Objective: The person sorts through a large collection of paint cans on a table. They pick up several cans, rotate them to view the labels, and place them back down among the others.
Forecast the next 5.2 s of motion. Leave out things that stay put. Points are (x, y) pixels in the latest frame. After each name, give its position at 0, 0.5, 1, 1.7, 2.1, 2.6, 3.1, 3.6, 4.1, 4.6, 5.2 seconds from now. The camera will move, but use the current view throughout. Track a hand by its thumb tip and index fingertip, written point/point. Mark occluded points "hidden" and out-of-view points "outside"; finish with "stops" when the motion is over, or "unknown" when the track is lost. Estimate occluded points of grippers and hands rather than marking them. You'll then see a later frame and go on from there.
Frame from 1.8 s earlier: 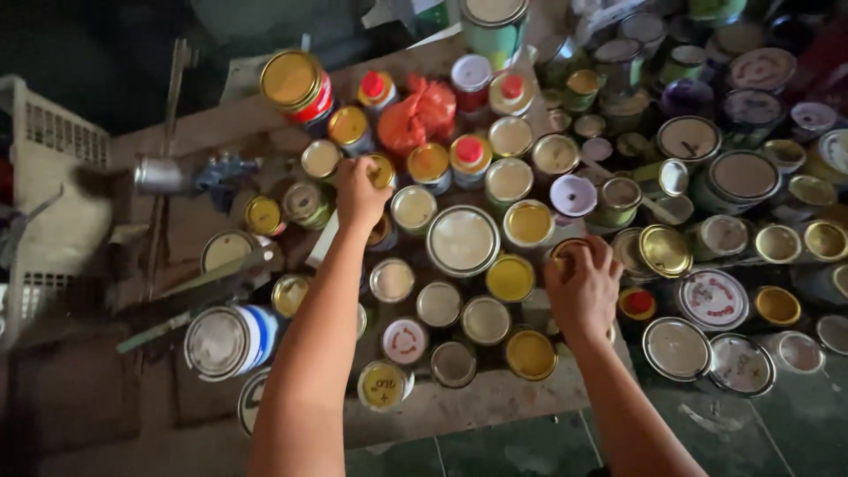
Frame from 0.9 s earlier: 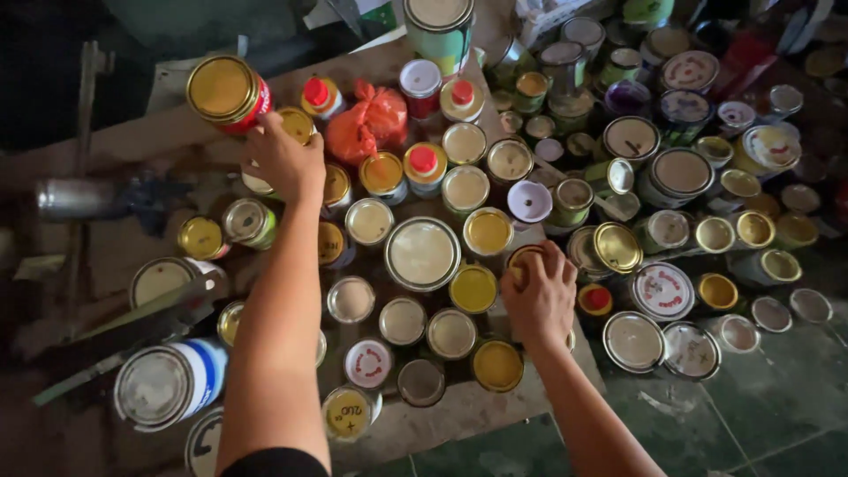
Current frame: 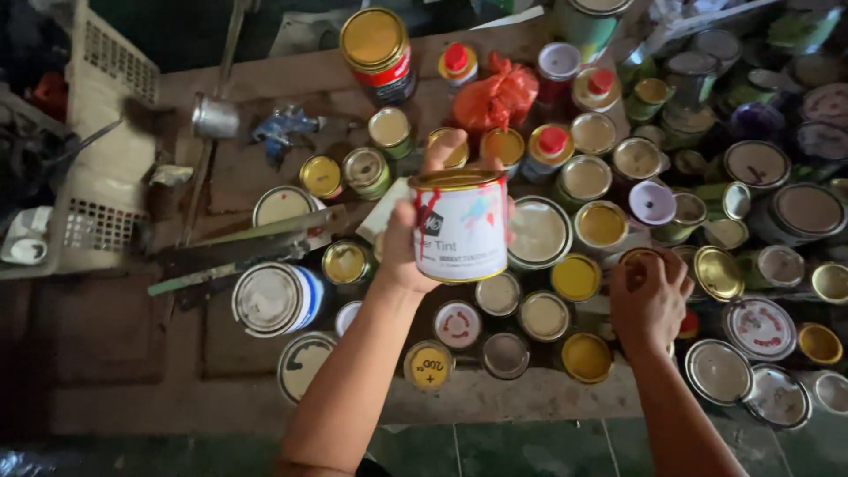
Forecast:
white tint can with red drips and gold lid: (461, 225) (462, 181) (466, 179) (449, 205) (439, 205) (396, 132) (451, 61) (447, 70) (441, 80) stops
left hand: (406, 205)/(463, 139) (414, 169)/(474, 146) (432, 188)/(472, 149) (396, 169)/(496, 137) (384, 168)/(488, 133) (415, 132)/(368, 105) (463, 80)/(442, 71) (458, 87)/(444, 84) (494, 186)/(487, 154) (495, 357)/(495, 318) (375, 257)/(353, 222)
right hand: (617, 272)/(634, 265) (630, 270)/(643, 266) (626, 272)/(644, 267) (629, 271)/(646, 265) (627, 265)/(646, 261) (630, 271)/(650, 268) (633, 274)/(649, 268) (628, 274)/(646, 270) (624, 273)/(646, 272) (641, 262)/(655, 254) (664, 246)/(674, 250)

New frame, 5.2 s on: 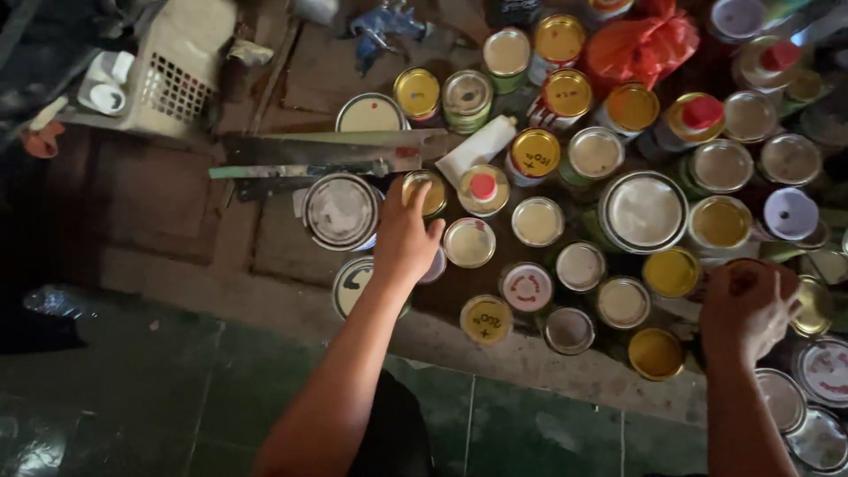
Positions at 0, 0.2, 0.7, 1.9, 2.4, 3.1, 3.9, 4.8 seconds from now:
green and white labelled can with gold lid: (424, 193) (424, 193) (451, 192) (489, 201) (485, 200) (458, 185) (455, 190) (452, 202)
left hand: (439, 224)/(427, 184) (444, 222)/(437, 171) (467, 218)/(457, 176) (478, 211)/(485, 153) (479, 212)/(486, 156) (461, 220)/(461, 185) (465, 222)/(457, 200) (464, 227)/(457, 205)
right hand: (725, 273)/(734, 279) (732, 274)/(740, 278) (730, 284)/(739, 286) (731, 278)/(740, 282) (732, 280)/(740, 284) (727, 282)/(737, 289) (725, 284)/(735, 290) (733, 289)/(742, 294)

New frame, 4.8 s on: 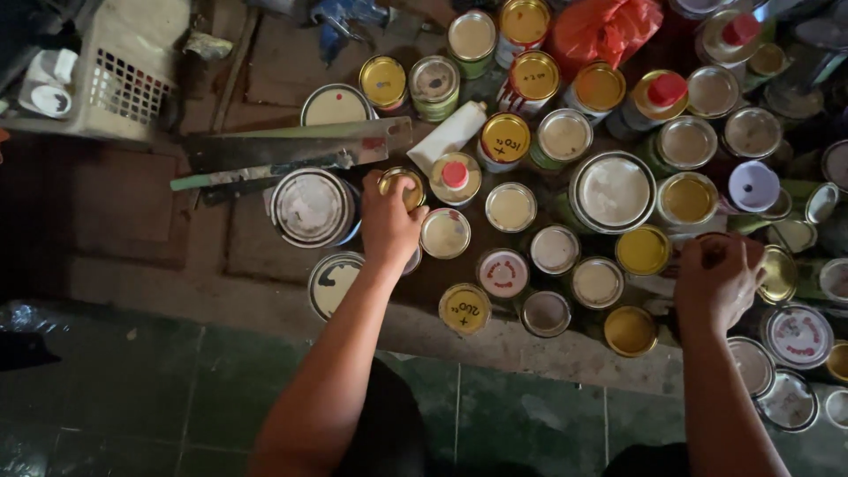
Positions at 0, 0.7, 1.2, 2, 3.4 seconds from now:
green and white labelled can with gold lid: (401, 191) (416, 201) stops
left hand: (423, 211)/(412, 189) (464, 241)/(456, 204) (464, 244)/(456, 209) (506, 346)/(547, 288) (484, 328)/(510, 271)
right hand: (694, 248)/(703, 251) (681, 247)/(691, 251) (685, 258)/(703, 263) (717, 290)/(732, 275) (696, 322)/(735, 317)

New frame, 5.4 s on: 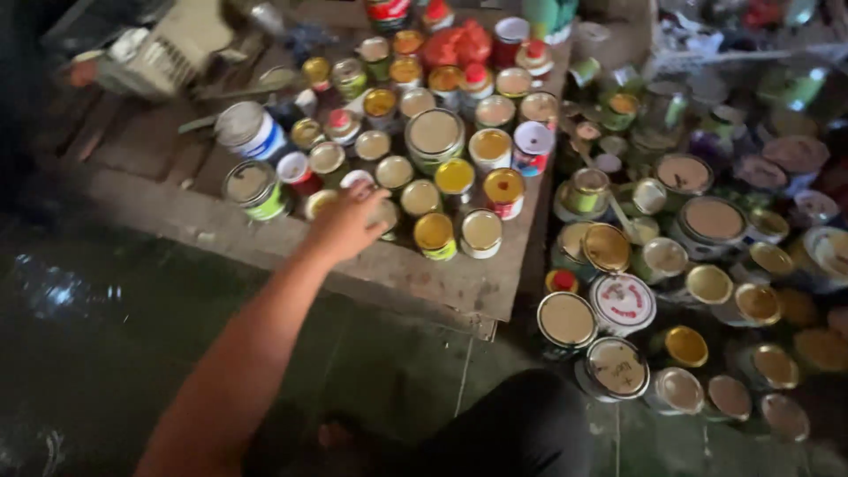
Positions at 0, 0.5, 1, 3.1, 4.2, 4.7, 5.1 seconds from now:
lime-green can with yellow-gold lid: (435, 236) (435, 236) (435, 236) (435, 236) (407, 201) (406, 213) (432, 219)
red-streaked can with red spot on gold lid: (504, 192) (504, 192) (504, 192) (504, 192) (460, 155) (507, 167) (496, 172)
left hand: (380, 228)/(389, 195) (414, 208)/(406, 182) (427, 227)/(417, 199) (376, 148)/(372, 134) (422, 237)/(430, 202) (416, 245)/(427, 194) (437, 235)/(452, 209)

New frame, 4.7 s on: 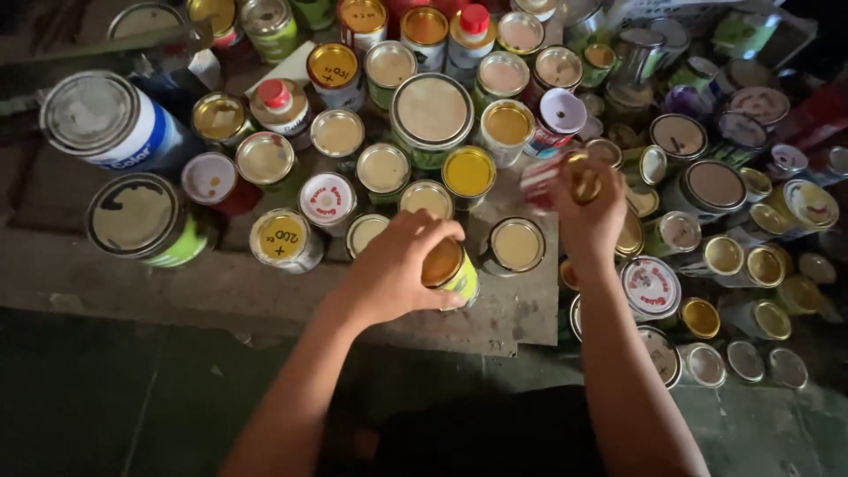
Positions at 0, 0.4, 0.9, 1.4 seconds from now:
lime-green can with yellow-gold lid: (450, 272) (463, 257) (471, 253) (471, 253)
left hand: (459, 305)/(466, 233) (465, 272)/(491, 243) (393, 238)/(392, 187) (355, 215)/(357, 164)
right hand: (557, 181)/(582, 163) (528, 213)/(552, 175) (517, 262)/(543, 208) (541, 254)/(535, 230)

